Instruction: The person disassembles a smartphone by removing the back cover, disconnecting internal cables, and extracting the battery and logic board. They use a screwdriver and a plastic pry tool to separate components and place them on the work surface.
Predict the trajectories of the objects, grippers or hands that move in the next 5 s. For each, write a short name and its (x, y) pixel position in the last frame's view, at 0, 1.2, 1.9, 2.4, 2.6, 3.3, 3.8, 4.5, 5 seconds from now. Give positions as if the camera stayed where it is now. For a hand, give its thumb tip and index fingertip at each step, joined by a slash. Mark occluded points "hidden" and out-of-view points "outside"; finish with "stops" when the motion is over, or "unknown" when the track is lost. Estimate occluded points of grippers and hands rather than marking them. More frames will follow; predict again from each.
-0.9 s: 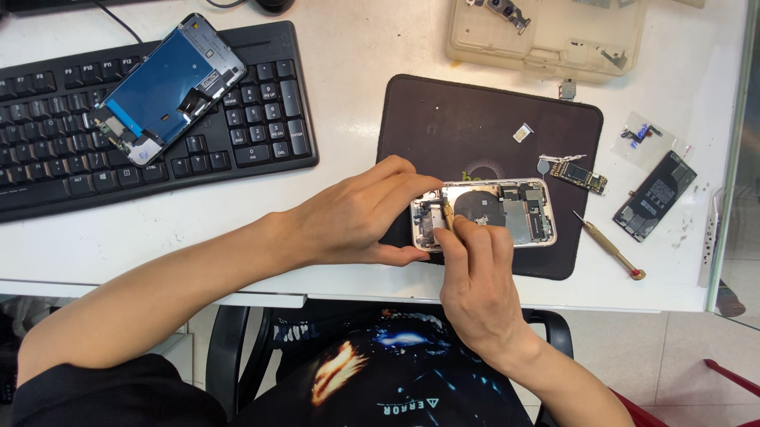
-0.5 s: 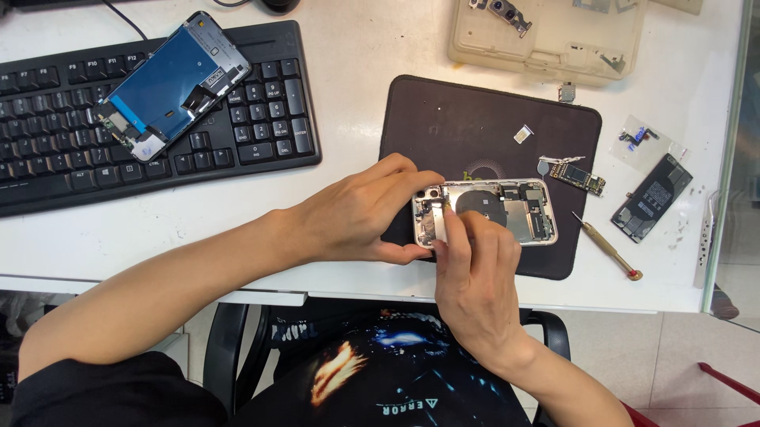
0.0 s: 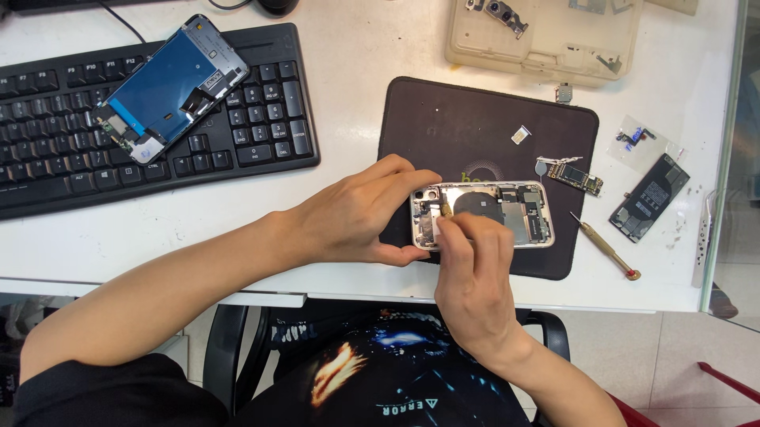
brass precision screwdriver: (446, 211) (447, 212) (456, 226) (450, 216) (448, 213) (457, 225) (462, 226) (471, 234) (470, 235)
right hand: (444, 245)/(443, 218) (447, 235)/(449, 217) (446, 233)/(478, 200) (450, 230)/(456, 197) (455, 232)/(455, 202) (448, 236)/(467, 201) (454, 230)/(474, 199) (461, 238)/(485, 220) (461, 238)/(485, 217)

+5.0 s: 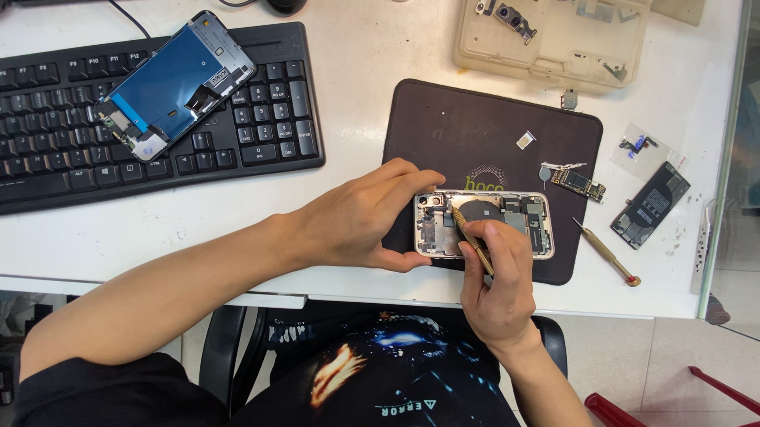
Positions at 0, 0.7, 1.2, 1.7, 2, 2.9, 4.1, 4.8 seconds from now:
brass precision screwdriver: (473, 241) (464, 231) (458, 224) (454, 222) (453, 222) (492, 237) (533, 237) (579, 244)
left hand: (423, 266)/(437, 181) (423, 268)/(437, 182) (423, 266)/(438, 181) (422, 266)/(438, 183) (422, 266)/(437, 182) (414, 266)/(443, 188) (473, 206)/(456, 189) (475, 150)/(497, 112)

